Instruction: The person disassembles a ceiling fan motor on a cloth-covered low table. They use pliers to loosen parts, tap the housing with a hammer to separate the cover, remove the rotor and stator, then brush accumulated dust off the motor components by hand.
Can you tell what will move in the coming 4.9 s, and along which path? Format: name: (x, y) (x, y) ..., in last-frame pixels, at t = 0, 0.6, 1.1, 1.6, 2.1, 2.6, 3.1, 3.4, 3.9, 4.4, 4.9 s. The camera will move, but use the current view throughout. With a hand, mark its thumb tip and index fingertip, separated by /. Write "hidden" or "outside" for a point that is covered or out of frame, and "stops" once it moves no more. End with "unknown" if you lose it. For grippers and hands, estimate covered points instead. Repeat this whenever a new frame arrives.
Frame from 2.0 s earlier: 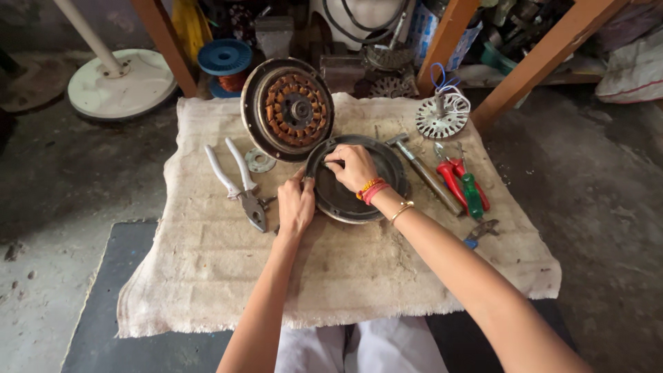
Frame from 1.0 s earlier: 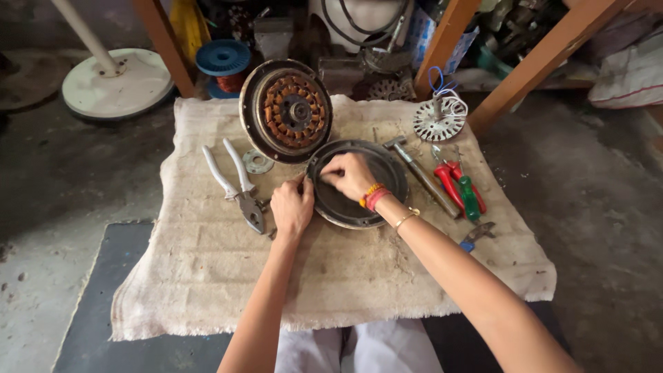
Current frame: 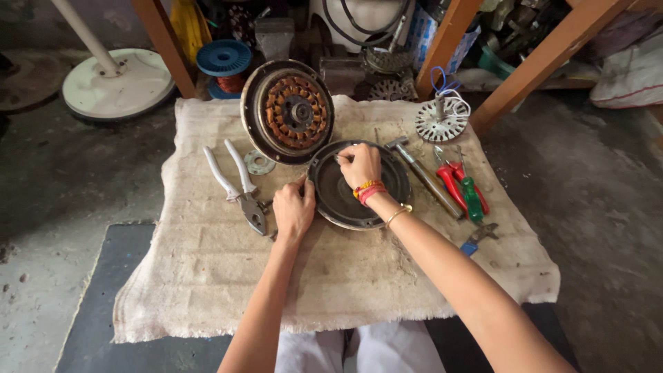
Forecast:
small folded piece of sandpaper: (341, 159) (327, 184) (339, 176) (335, 171) (332, 172) (344, 201) (347, 200) (351, 157) (333, 179) (370, 146) (359, 157)
right hand: (338, 156)/(337, 153) (325, 180)/(322, 175) (334, 179)/(331, 174) (333, 173)/(330, 169) (339, 154)/(341, 154) (328, 181)/(326, 182) (332, 179)/(327, 173) (352, 158)/(348, 154) (334, 177)/(330, 174) (347, 174)/(337, 174) (345, 180)/(335, 181)

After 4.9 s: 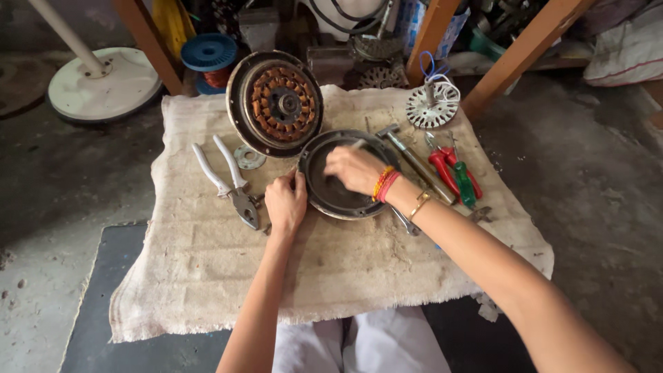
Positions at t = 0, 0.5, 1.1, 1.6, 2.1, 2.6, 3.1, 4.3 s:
small folded piece of sandpaper: (352, 147) (325, 173) (334, 153) (323, 169) (335, 158) (324, 169) (329, 165) (338, 153)
right hand: (339, 172)/(329, 172) (332, 169)/(321, 169) (334, 159)/(328, 156) (326, 165)/(323, 162) (334, 157)/(331, 157) (326, 167)/(321, 166) (332, 165)/(328, 162) (336, 160)/(335, 162)

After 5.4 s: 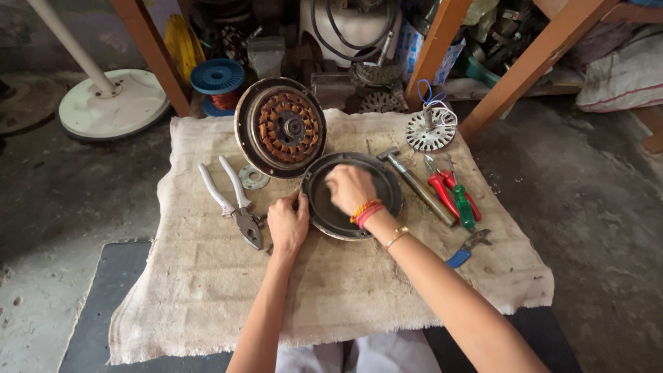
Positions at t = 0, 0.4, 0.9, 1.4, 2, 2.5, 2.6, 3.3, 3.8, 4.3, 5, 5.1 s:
small folded piece of sandpaper: (330, 183) (323, 191) (344, 168) (324, 192) (325, 189) (344, 169) (327, 186) (327, 191) (334, 183) (338, 176) (339, 176) (323, 191)

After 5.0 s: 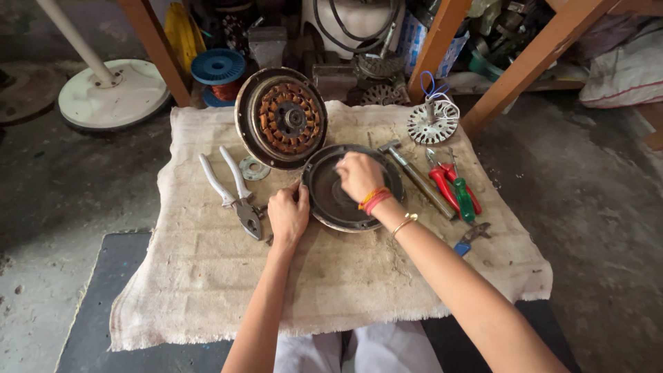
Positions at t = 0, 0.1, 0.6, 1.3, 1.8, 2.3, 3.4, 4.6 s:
small folded piece of sandpaper: (340, 169) (323, 184) (338, 163) (333, 173) (338, 168) (324, 182) (334, 172) (371, 152)
right hand: (336, 173)/(332, 171) (330, 181)/(324, 180) (335, 169)/(333, 168) (337, 173)/(335, 174) (336, 177)/(331, 176) (332, 178)/(327, 175) (333, 177)/(329, 176) (379, 157)/(373, 154)

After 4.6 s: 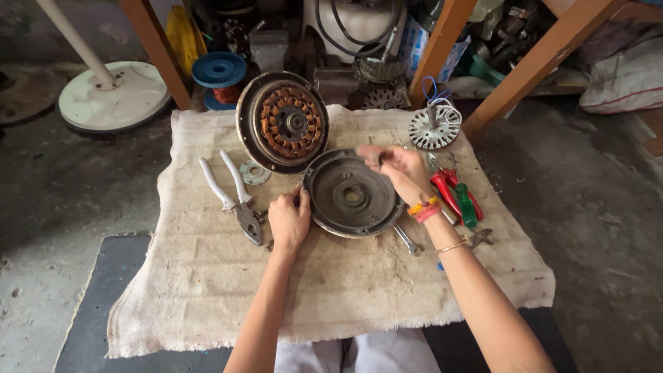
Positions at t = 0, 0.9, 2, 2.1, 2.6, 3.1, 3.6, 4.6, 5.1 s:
small folded piece of sandpaper: (372, 155) (340, 173) (323, 180) (345, 164) (325, 181) (338, 167) (324, 184) (328, 178) (334, 176)
right hand: (380, 161)/(373, 158) (347, 179)/(338, 173) (335, 180)/(331, 180) (339, 174)/(338, 176) (338, 184)/(336, 185) (337, 179)/(335, 180) (333, 182)/(331, 184) (336, 183)/(331, 180) (340, 179)/(336, 179)

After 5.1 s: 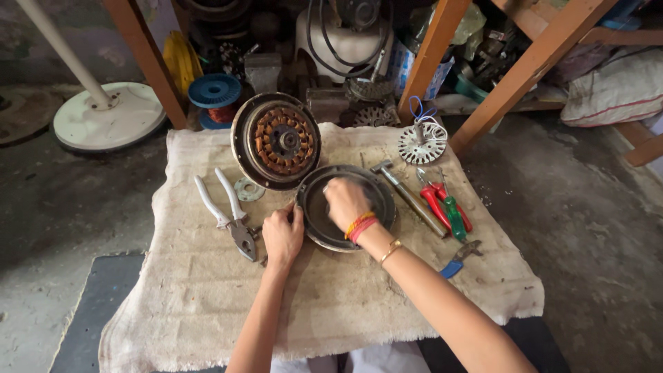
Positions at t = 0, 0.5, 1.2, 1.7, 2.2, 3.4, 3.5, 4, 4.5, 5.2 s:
small folded piece of sandpaper: (327, 191) (337, 182) (323, 195) (335, 179) (336, 180) (329, 188) (321, 198) (328, 188) (336, 183) (329, 186)

